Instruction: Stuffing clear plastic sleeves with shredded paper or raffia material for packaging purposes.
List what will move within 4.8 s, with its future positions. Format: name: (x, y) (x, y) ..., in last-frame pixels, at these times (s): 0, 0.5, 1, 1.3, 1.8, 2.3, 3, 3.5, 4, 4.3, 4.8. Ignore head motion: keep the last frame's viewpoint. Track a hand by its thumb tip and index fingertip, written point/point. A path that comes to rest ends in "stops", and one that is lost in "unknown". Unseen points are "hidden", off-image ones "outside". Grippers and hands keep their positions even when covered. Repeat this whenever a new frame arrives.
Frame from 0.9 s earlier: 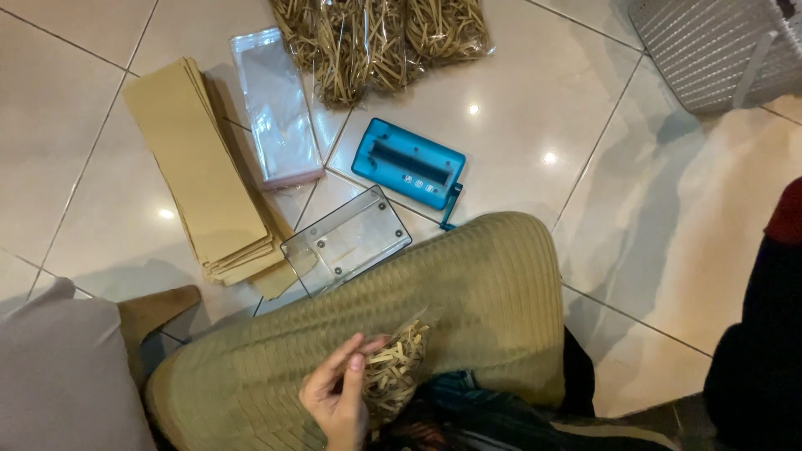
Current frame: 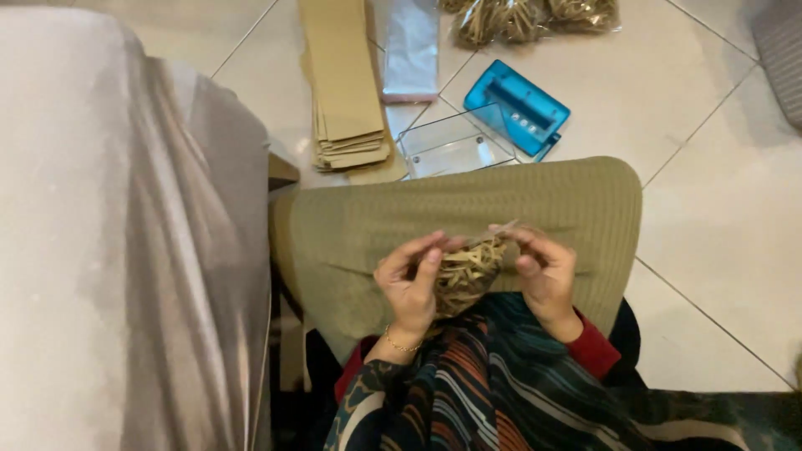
clear plastic sleeve of shredded brown paper: (464, 273) (434, 293) (438, 307) (448, 296) (436, 301) (431, 304) (429, 298) (434, 293) (454, 280) (450, 231) (436, 172)
left hand: (437, 251)/(437, 236) (414, 267)/(417, 251) (422, 276)/(429, 261) (421, 275)/(431, 261) (411, 267)/(426, 258) (408, 268)/(420, 276) (396, 266)/(405, 288) (412, 251)/(414, 220) (455, 253)/(455, 214) (429, 173)/(424, 147) (431, 164)/(416, 137)
right hand: (514, 248)/(500, 226) (467, 286)/(485, 262) (458, 276)/(477, 271) (483, 271)/(530, 236) (496, 255)/(505, 252) (492, 268)/(501, 267) (480, 265)/(486, 264) (489, 247)/(523, 247) (510, 237)/(525, 229) (475, 260)/(509, 177) (452, 240)/(471, 190)

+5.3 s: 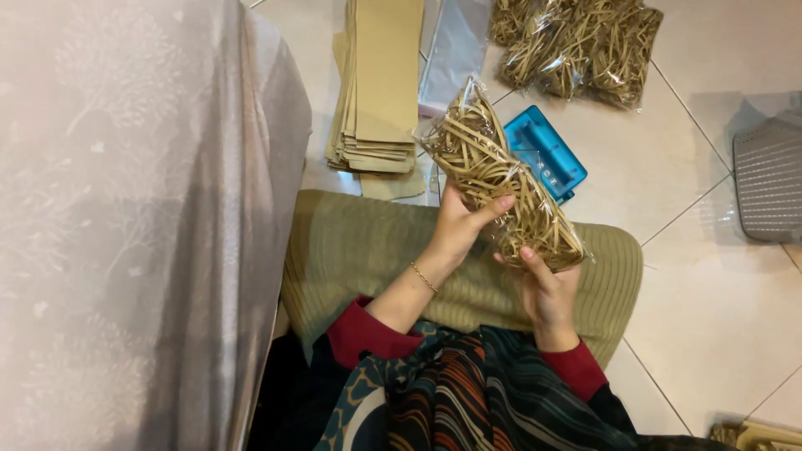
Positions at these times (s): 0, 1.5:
clear plastic sleeve of shredded brown paper: (500, 184) (637, 175)
left hand: (514, 200)/(477, 156) (418, 155)/(428, 136)
right hand: (522, 246)/(546, 216) (663, 199)/(677, 187)

